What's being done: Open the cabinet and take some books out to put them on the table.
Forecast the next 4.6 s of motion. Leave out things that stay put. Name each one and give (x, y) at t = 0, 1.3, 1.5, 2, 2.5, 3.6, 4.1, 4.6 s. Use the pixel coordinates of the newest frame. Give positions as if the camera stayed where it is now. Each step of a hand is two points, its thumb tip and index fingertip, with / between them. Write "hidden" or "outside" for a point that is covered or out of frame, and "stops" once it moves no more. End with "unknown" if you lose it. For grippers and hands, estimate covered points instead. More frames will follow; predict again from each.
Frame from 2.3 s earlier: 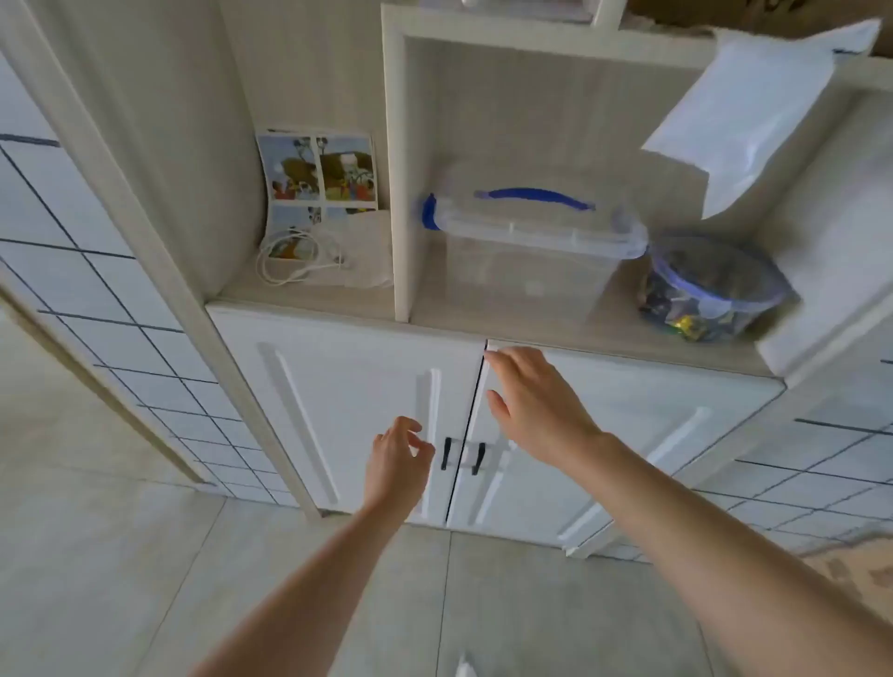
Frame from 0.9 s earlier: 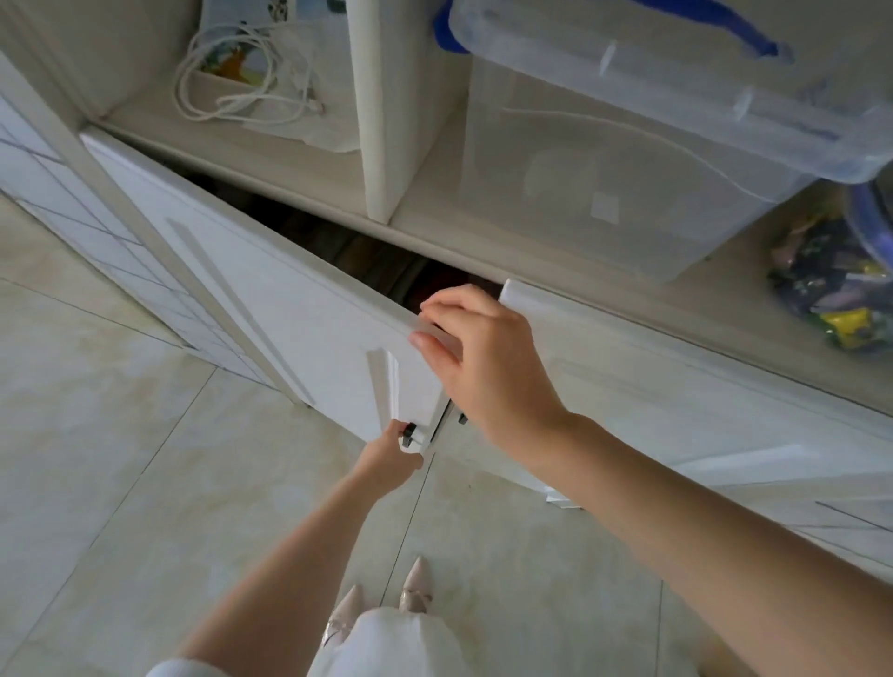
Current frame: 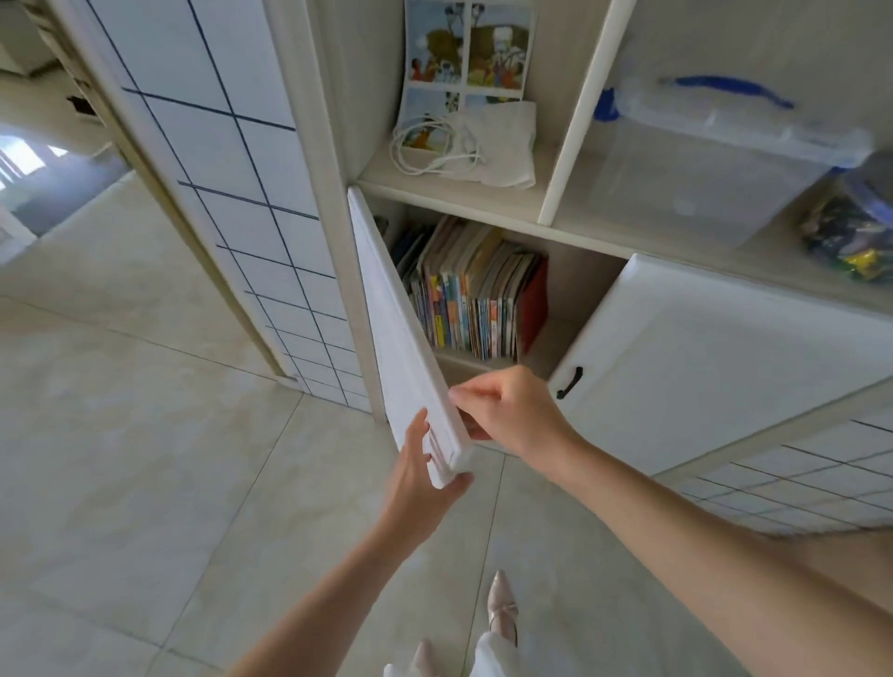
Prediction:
white cabinet door with black handle: (402, 356) (287, 376) stops
bunch of books with orange illustrated cover: (488, 304) (488, 304) (488, 304) (492, 302) (497, 294) (508, 291) stops
left hand: (473, 477)/(431, 411) (366, 416)/(361, 386) (427, 357)/(425, 337) (484, 307)/(476, 290) (490, 314)/(481, 297) (513, 305)/(502, 294) (524, 294)/(491, 273) (511, 301)/(491, 283)
right hand: (446, 395)/(442, 405) (495, 342)/(490, 342) (525, 310)/(522, 309) (508, 290)/(518, 295) (498, 295)/(515, 298) (519, 291)/(529, 275) (523, 297)/(539, 272) (515, 298)/(557, 282)

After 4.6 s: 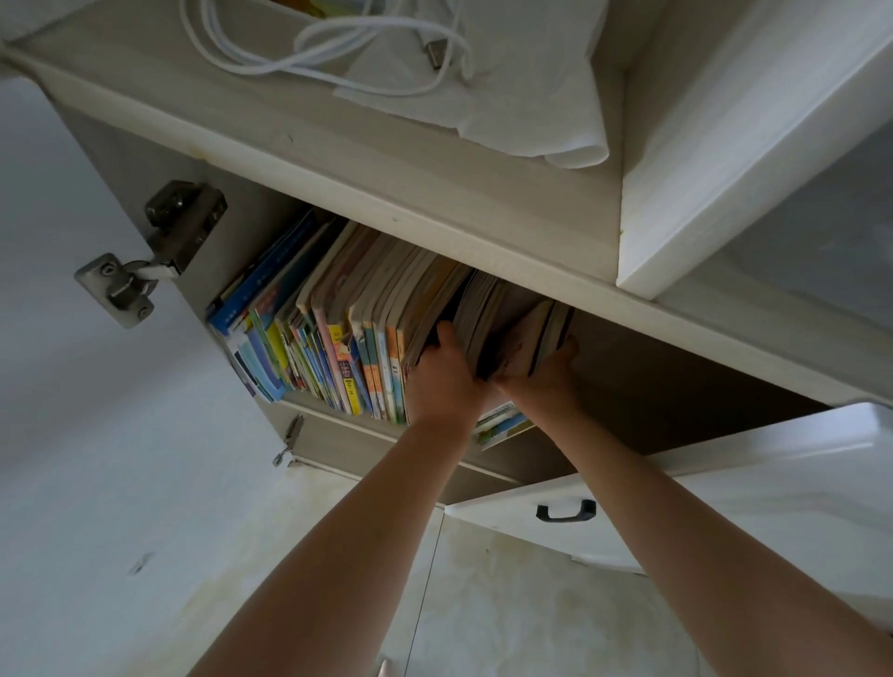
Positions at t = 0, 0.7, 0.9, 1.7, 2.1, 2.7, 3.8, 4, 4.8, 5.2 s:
bunch of books with orange illustrated cover: (472, 349) (417, 502) (361, 623) hidden hidden hidden hidden hidden hidden hidden
bunch of books with red and white covers: (523, 370) (500, 494) (487, 620) hidden hidden hidden hidden hidden hidden hidden
left hand: (484, 375)/(450, 335) (413, 534)/(394, 478) (341, 670)/(317, 580) unknown
right hand: (490, 367)/(561, 336) (508, 566)/(527, 456) outside/(539, 555) unknown

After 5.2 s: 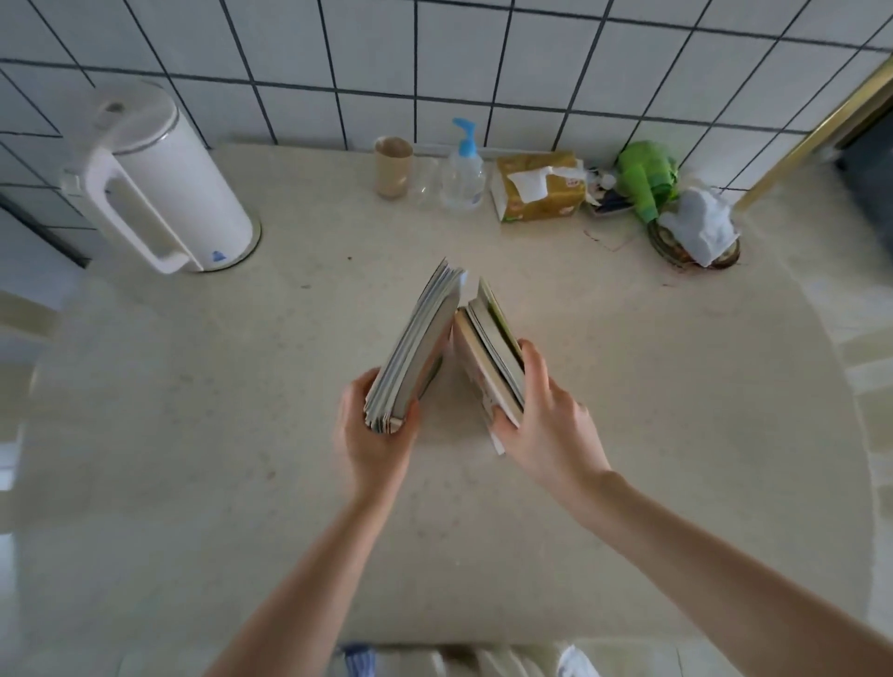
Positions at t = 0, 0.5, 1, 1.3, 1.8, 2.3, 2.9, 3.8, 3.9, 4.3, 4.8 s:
bunch of books with orange illustrated cover: (414, 353) (416, 354) (380, 344) (360, 370) (356, 378) stops
bunch of books with red and white covers: (491, 363) (495, 362) (501, 360) (499, 361) (499, 361) (495, 364) (500, 376) (507, 375) (504, 373) (522, 392) (506, 392)
left hand: (412, 407)/(385, 376) (414, 421)/(380, 377) (368, 351)/(351, 319) (327, 350)/(325, 338) (332, 354)/(315, 346) (413, 401)/(385, 333) (522, 460)/(473, 380) (506, 448)/(481, 389) (492, 452)/(477, 418) (470, 427)/(485, 403) (477, 438)/(462, 385)
right hand: (499, 406)/(527, 335) (504, 397)/(537, 339) (518, 392)/(553, 340) (518, 394)/(552, 341) (513, 396)/(547, 344) (505, 391)/(543, 339) (526, 360)/(519, 388) (529, 341)/(492, 313) (537, 346)/(505, 315) (564, 387)/(575, 353) (541, 424)/(560, 348)

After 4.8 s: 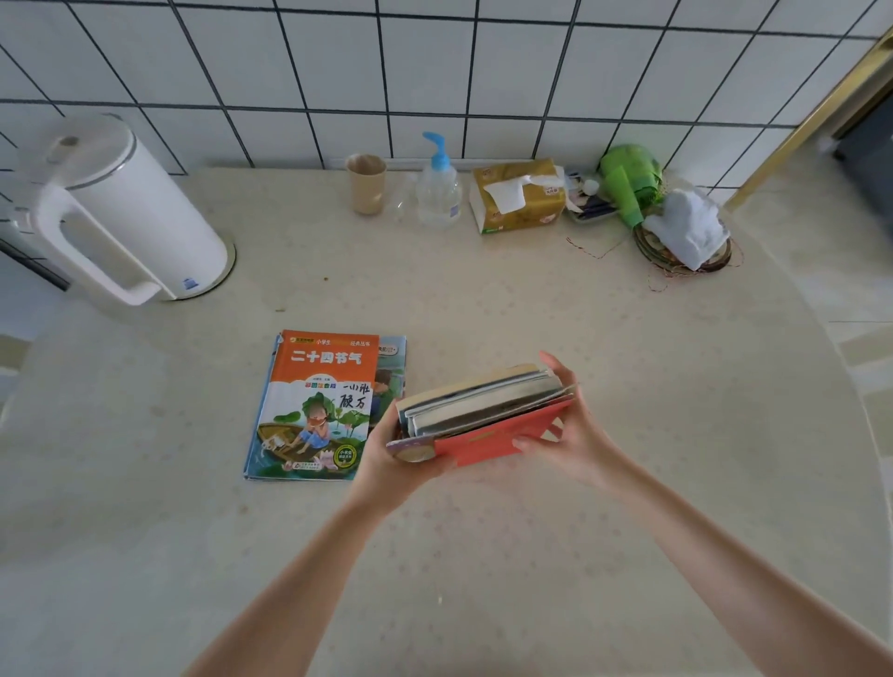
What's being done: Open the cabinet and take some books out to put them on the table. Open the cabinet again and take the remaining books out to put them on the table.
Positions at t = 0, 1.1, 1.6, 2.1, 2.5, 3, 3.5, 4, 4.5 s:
bunch of books with red and white covers: (481, 416) (331, 434) (306, 396) (313, 400) (304, 402) (304, 402) hidden hidden hidden
left hand: (451, 466)/(433, 411) (285, 395)/(280, 393) (274, 357)/(260, 354) (279, 364)/(253, 359) (289, 368)/(282, 333) (472, 574)/(494, 533) outside unknown
right hand: (520, 448)/(538, 366) (358, 415)/(386, 391) (334, 380)/(365, 364) (353, 390)/(378, 358) (372, 406)/(395, 357) (573, 637)/(589, 567) outside unknown

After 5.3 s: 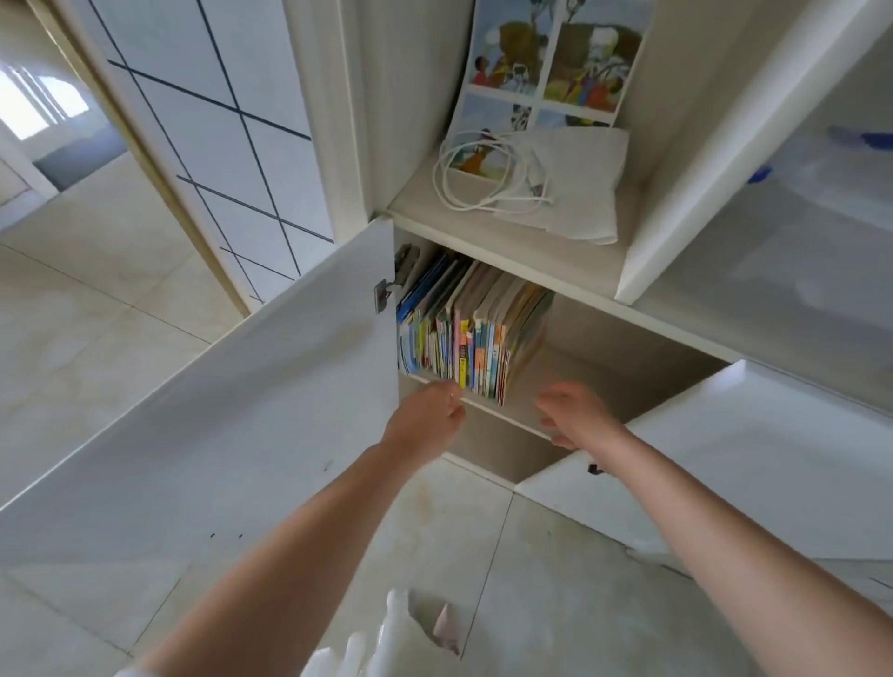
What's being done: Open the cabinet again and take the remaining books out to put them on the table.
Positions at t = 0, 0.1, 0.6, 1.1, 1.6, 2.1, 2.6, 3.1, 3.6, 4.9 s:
bunch of books with blue-green math textbook cover: (483, 339) (483, 339) (483, 339) (486, 330) (497, 331) (502, 332) (506, 331) (508, 320) (504, 355) outside
bunch of books with teal cover: (513, 343) (513, 343) (510, 340) (511, 343) (527, 344) (540, 348) (548, 346) (536, 331) (551, 362) (496, 633)
left hand: (461, 403)/(463, 395) (463, 382)/(463, 371) (480, 347)/(475, 311) (478, 348)/(480, 320) (512, 339)/(495, 322) (513, 341)/(490, 314) (511, 352)/(488, 328) (507, 353)/(489, 333) (495, 392)/(479, 379) outside
right hand: (536, 395)/(534, 395) (528, 377)/(528, 381) (503, 311)/(527, 330) (504, 314)/(505, 333) (537, 336)/(528, 346) (538, 354)/(559, 343) (527, 370)/(555, 356) (513, 367)/(538, 353) (541, 379)/(550, 388) outside/(561, 669)

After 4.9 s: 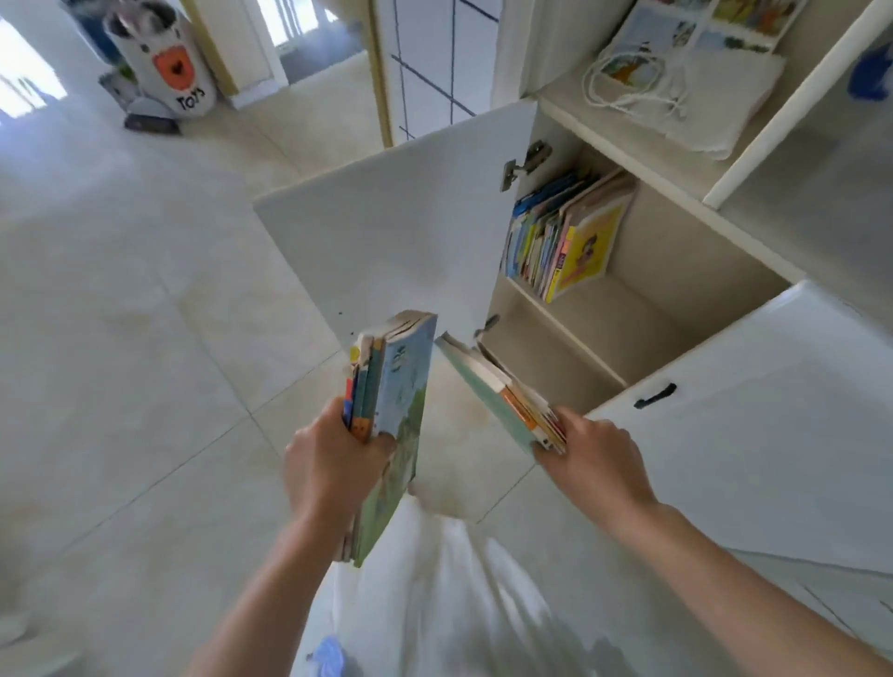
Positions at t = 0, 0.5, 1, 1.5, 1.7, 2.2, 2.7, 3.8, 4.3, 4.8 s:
bunch of books with blue-green math textbook cover: (386, 426) outside outside outside outside hidden hidden hidden hidden hidden
bunch of books with teal cover: (502, 396) (249, 585) outside outside outside hidden hidden hidden hidden hidden
left hand: (383, 431)/(362, 424) outside outside outside unknown
right hand: (534, 437)/(539, 418) (315, 596)/(298, 564) outside outside outside unknown

